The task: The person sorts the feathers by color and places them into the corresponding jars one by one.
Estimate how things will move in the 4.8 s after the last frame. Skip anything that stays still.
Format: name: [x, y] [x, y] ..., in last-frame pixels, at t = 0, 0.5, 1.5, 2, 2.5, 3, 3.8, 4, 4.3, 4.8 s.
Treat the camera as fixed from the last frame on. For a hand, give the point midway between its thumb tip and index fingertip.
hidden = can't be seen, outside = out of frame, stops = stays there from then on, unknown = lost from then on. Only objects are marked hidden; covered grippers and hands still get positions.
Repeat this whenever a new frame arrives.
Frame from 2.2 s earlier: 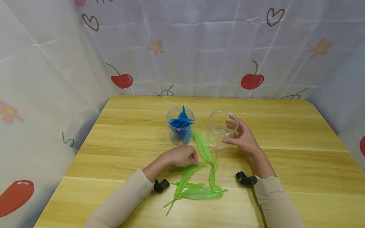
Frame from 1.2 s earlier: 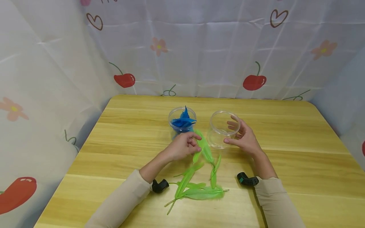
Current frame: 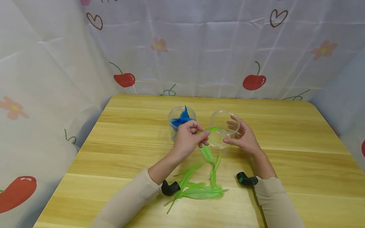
slim green feather: [213, 130] [227, 132] stops
long green feather: [185, 181] [185, 181] [185, 181] [185, 181] [185, 181] [185, 181] [182, 183] [182, 183] [183, 180] [185, 169]
long-quilled green feather: [179, 191] [179, 191] [179, 191] [179, 191] [179, 191] [179, 191] [179, 191] [179, 191] [191, 183] [192, 177]
short narrow green feather: [194, 185] [194, 185] [194, 185] [194, 185] [194, 185] [194, 185] [194, 185] [194, 185] [184, 185] [181, 183]
left hand: [209, 132] [215, 125] [211, 139] [207, 155] [199, 163] [193, 170] [190, 172] [190, 170] [191, 164] [187, 153]

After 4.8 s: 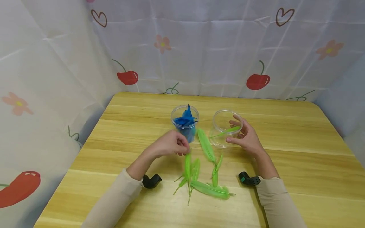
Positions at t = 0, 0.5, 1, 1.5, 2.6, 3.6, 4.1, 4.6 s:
long green feather: [188, 168] [192, 154] [192, 135] [203, 125] [220, 128] stops
left hand: [190, 152] [188, 137] [183, 125] [190, 118] [211, 122] [201, 153] [199, 158] [198, 163]

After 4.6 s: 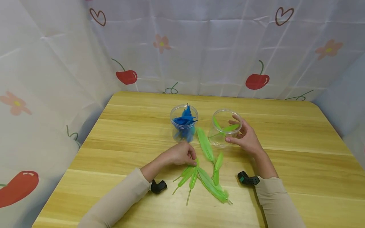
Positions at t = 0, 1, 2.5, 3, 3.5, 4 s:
small green feather: [188, 170] [191, 166] [217, 130] [221, 124] [222, 128] [221, 135]
left hand: [197, 163] [195, 154] [210, 133] [212, 125] stops

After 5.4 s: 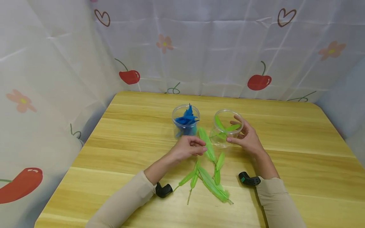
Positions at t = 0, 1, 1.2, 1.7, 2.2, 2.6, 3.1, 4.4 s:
long-quilled green feather: [194, 181] [194, 181] [193, 182] [193, 179] [193, 176] [194, 172] [197, 160] [214, 136]
left hand: [207, 148] [203, 159] [202, 161] [200, 160] [198, 156] [198, 154] [196, 143] [200, 124]

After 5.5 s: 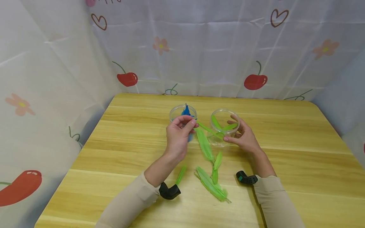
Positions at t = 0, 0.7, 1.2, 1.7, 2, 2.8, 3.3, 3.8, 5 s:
long-quilled green feather: [210, 130] [208, 125] [208, 120] [214, 122] [219, 129] stops
left hand: [197, 120] [193, 116] [192, 116] [201, 117] [205, 118] [203, 130] [202, 139] [197, 147] [188, 165]

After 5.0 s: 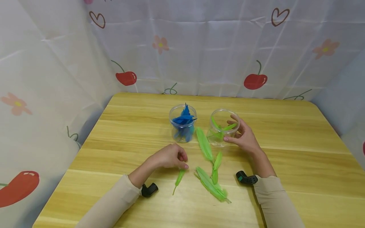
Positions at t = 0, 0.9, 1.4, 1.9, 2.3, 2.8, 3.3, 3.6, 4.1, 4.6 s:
short narrow green feather: [180, 177] [179, 178] [181, 177] [190, 167] [197, 155] [201, 147] [204, 134] [208, 128] [218, 125] [223, 126]
left hand: [188, 165] [186, 168] [188, 165] [192, 158] [192, 151] [193, 147] [194, 136] [200, 132] [209, 128] [215, 126]

